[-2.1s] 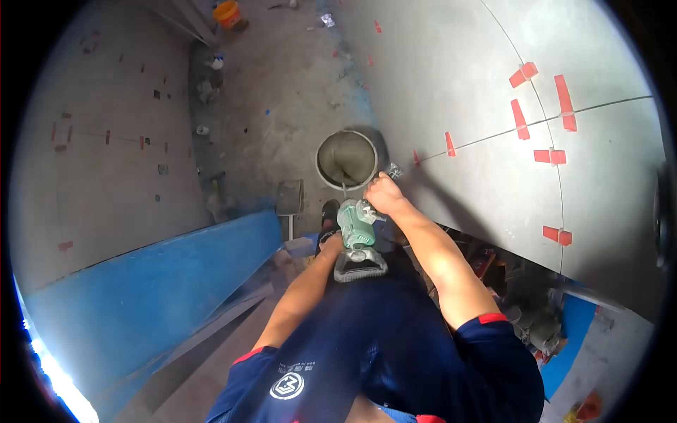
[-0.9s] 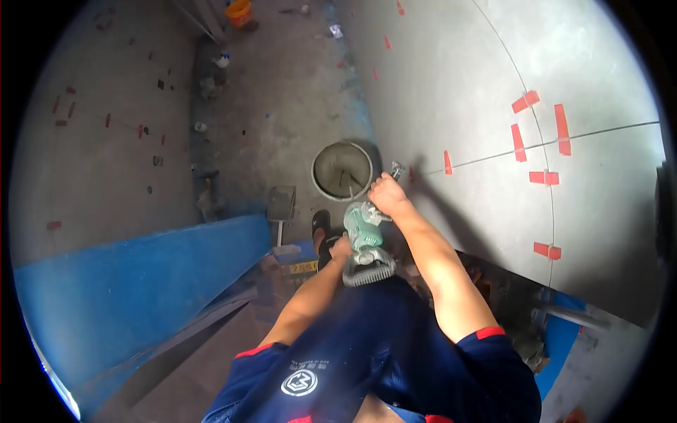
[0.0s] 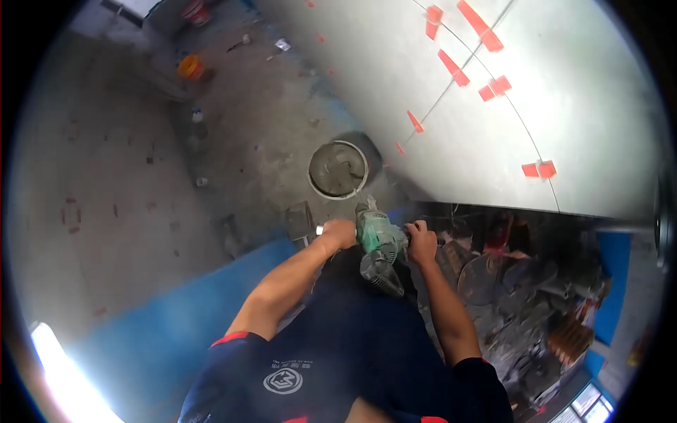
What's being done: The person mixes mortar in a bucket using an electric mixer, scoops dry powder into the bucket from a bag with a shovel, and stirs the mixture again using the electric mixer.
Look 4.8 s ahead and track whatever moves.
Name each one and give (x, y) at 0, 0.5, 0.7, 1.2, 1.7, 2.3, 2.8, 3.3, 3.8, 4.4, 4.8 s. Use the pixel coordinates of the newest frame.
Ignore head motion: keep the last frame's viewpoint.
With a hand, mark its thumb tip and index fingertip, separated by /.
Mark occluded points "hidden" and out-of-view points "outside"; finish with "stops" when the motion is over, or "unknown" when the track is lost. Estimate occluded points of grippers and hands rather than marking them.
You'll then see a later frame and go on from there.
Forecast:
green electric mortar mixer: (376, 233) (386, 290) (389, 308) (382, 302) (383, 301) (386, 307) (379, 312) (384, 320) (378, 313) (386, 324) (386, 326)
left hand: (351, 239)/(348, 236) (370, 279)/(369, 274) (372, 299)/(371, 294) (367, 298)/(365, 294) (376, 297)/(375, 294) (384, 307)/(382, 301) (373, 308)/(371, 303) (376, 315)/(373, 312) (371, 314)/(369, 312) (381, 325)/(375, 323) (378, 322)/(376, 320)
right hand: (413, 238)/(408, 227) (389, 295)/(391, 292) (390, 308)/(388, 306) (384, 310)/(386, 305) (383, 309)/(385, 304) (387, 306)/(386, 301) (383, 311)/(381, 305) (395, 313)/(388, 309) (371, 312)/(374, 302) (382, 322)/(381, 316) (386, 326)/(384, 323)

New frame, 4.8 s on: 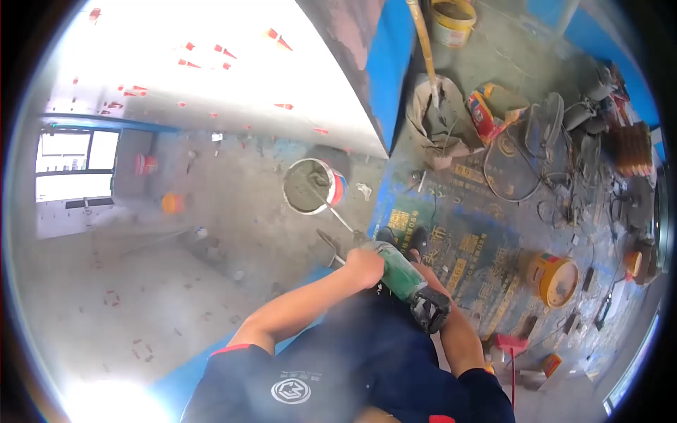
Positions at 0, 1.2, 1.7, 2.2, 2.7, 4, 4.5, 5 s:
green electric mortar mixer: (398, 272) (588, 237) (617, 105) hidden hidden hidden outside outside
left hand: (372, 272)/(371, 271) (598, 216)/(593, 214) unknown
right hand: (407, 274)/(405, 272) (577, 247)/(573, 240) (605, 112)/(602, 112) unknown

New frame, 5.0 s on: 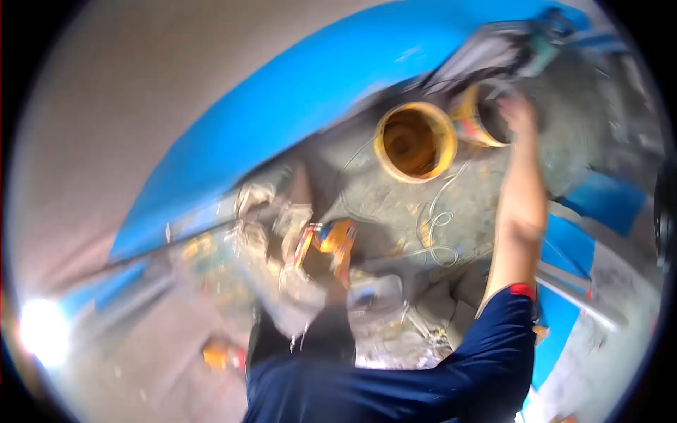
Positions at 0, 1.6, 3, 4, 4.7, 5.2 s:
round metal floor fan: (372, 296) (372, 296) (368, 305) (370, 329) (370, 329) hidden

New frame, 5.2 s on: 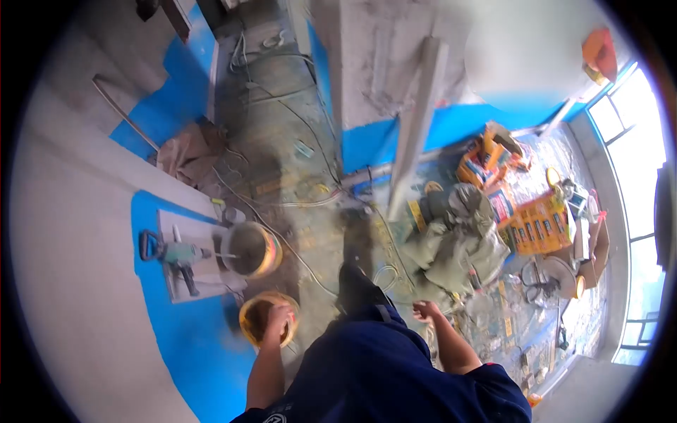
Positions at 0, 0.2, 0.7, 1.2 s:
left hand: (289, 307)/(291, 305) (285, 285)/(286, 283) (267, 219)/(269, 221) (203, 118)/(204, 119)
right hand: (413, 304)/(412, 307) (398, 272)/(399, 274) (300, 121)/(303, 125) (289, 90)/(290, 92)

